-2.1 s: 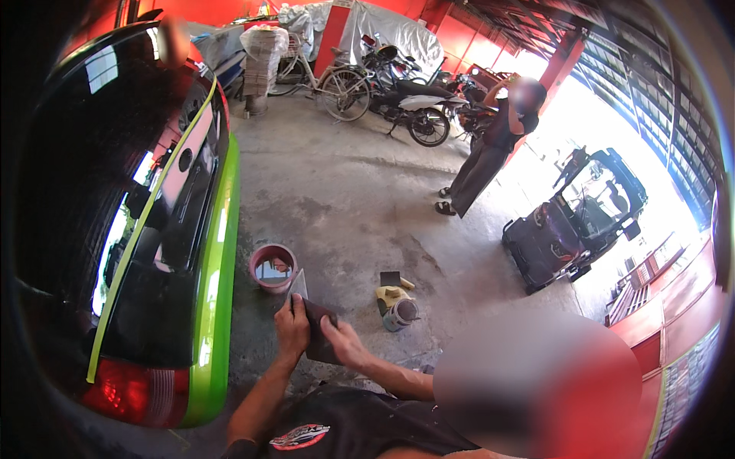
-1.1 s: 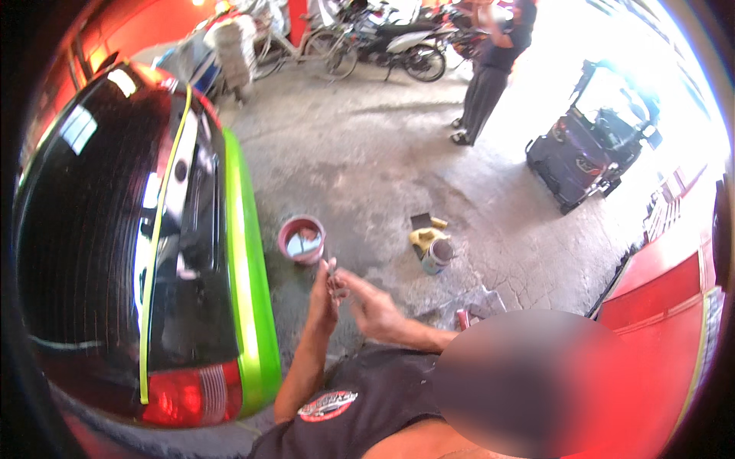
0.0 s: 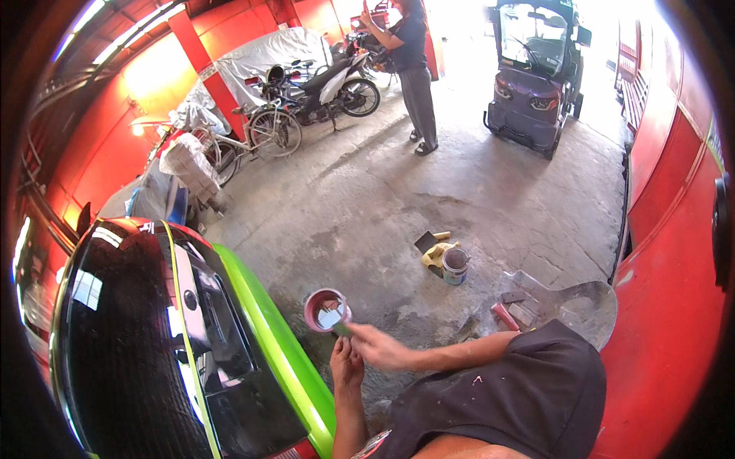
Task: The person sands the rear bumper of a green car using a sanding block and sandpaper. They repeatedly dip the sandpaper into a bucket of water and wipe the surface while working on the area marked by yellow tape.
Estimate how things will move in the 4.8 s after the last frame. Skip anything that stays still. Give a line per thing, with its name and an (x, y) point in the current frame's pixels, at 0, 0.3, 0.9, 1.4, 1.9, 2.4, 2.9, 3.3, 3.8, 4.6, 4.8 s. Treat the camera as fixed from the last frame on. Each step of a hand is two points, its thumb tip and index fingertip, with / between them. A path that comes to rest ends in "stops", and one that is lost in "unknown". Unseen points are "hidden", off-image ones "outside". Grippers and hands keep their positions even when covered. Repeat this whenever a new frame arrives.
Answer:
reddish-gray metal putty spreader: (342, 332) (336, 321) (342, 317) (351, 326) (352, 341) (354, 364) (341, 367) (327, 332) (359, 326) (335, 333) (346, 349)
silver metal putty spreader: (353, 342) (353, 339) (358, 331) (397, 341) (418, 304) (395, 281) (405, 309) (352, 358) (363, 313) (402, 338) (400, 303)
left hand: (342, 341)/(346, 334) (318, 334)/(346, 315) (339, 326)/(359, 324) (369, 333)/(351, 320) (342, 340)/(350, 338) (347, 363)/(349, 352) (321, 360)/(327, 350) (311, 333)/(324, 316) (365, 327)/(365, 319) (332, 336)/(319, 330) (331, 348)/(343, 340)
right hand: (356, 342)/(353, 324) (357, 357)/(349, 334) (363, 334)/(358, 330) (379, 325)/(376, 338) (411, 317)/(410, 303) (407, 299)/(391, 280) (419, 315)/(398, 303) (357, 367)/(341, 343) (365, 321)/(360, 302) (397, 331)/(393, 320) (408, 321)/(409, 309)

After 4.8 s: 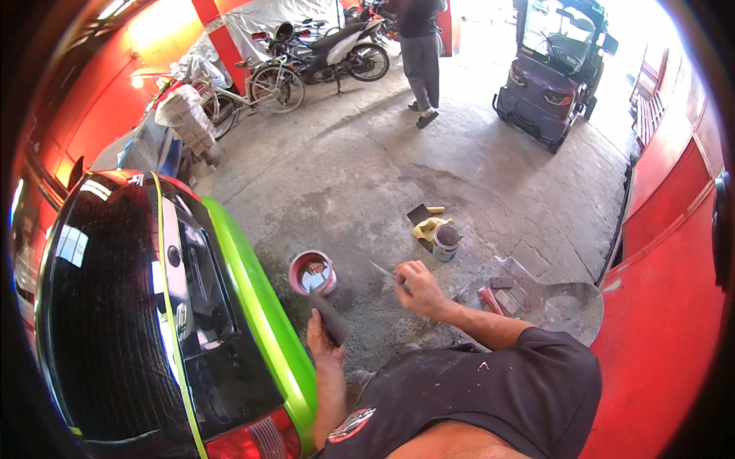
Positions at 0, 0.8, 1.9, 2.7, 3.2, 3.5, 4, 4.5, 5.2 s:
reddish-gray metal putty spreader: (328, 318) (328, 319) (335, 321) (364, 326) (337, 316) (328, 317) (338, 311) (299, 309) (327, 273)
silver metal putty spreader: (389, 275) (369, 327) (382, 328) (356, 289) (312, 283) (303, 283) (307, 278) (280, 277) (333, 250)
left hand: (313, 316)/(327, 308) (328, 324)/(325, 314) (326, 323)/(325, 314) (354, 325)/(359, 314) (321, 315)/(321, 307) (317, 315)/(313, 304) (315, 311)/(314, 303) (283, 312)/(286, 301) (317, 266)/(321, 263)
right hand: (396, 295)/(398, 282) (386, 337)/(361, 338) (397, 345)/(369, 345) (370, 300)/(370, 304) (382, 275)/(382, 273) (377, 267)/(380, 281) (358, 304)/(363, 313) (397, 284)/(407, 294) (402, 292)/(409, 296)

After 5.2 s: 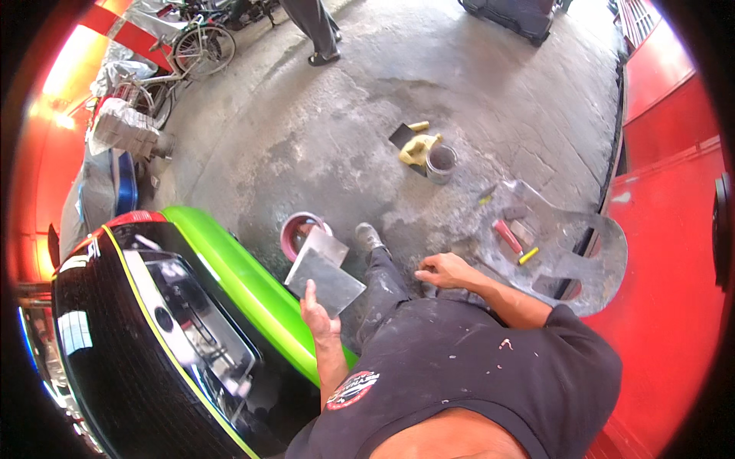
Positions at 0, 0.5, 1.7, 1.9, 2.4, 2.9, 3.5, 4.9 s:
reddish-gray metal putty spreader: (325, 283) (341, 131) (409, 129) stops
silver metal putty spreader: (322, 252) (341, 110) (418, 118) stops
flat metal stirring blade: (440, 148) hidden (452, 160) (451, 165) (452, 156) (455, 158) (451, 153) (445, 158)
left hand: (310, 281)/(314, 272) (336, 120)/(343, 123) (406, 124)/(410, 125) (404, 123)/(408, 122) (403, 126)/(408, 126) (404, 126)/(407, 129) (402, 126)/(402, 126) (407, 127)/(411, 128)
right hand: (417, 276)/(424, 272) (421, 172)/(428, 174) (448, 161)/(450, 157) (448, 160)/(450, 160) (449, 151)/(451, 152) (451, 152)/(455, 156) (448, 149)/(451, 152) (444, 153)/(444, 154)

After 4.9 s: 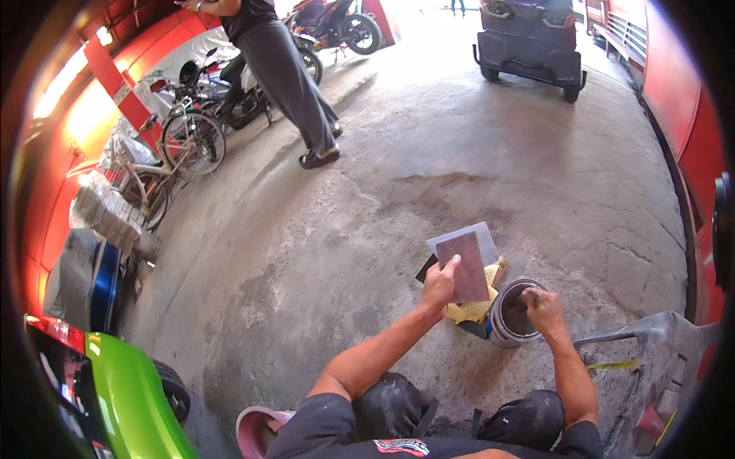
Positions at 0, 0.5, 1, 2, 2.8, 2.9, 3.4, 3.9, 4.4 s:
reddish-gray metal putty spreader: (462, 269) (460, 270) (460, 270) (452, 269) (459, 284) (458, 273) stops
silver metal putty spreader: (471, 242) (468, 244) (466, 244) (472, 244) (471, 257) (470, 244) stops
flat metal stirring blade: (524, 302) (530, 300) (535, 294) (539, 295) (547, 304) (546, 294) (545, 298) (551, 297) (554, 297)
left hand: (455, 256)/(464, 256) (452, 258)/(460, 257) (453, 257)/(462, 257) (444, 256)/(443, 255) (447, 260)/(448, 260) (449, 260)/(452, 261) (454, 258)/(461, 257) stops
right hand: (526, 295)/(526, 296) (549, 287)/(546, 301) (550, 279)/(555, 295) (538, 292)/(539, 292) (544, 285)/(546, 293) (545, 286)/(548, 293) (552, 284)/(555, 296) (573, 274)/(573, 287) (573, 274)/(573, 290)

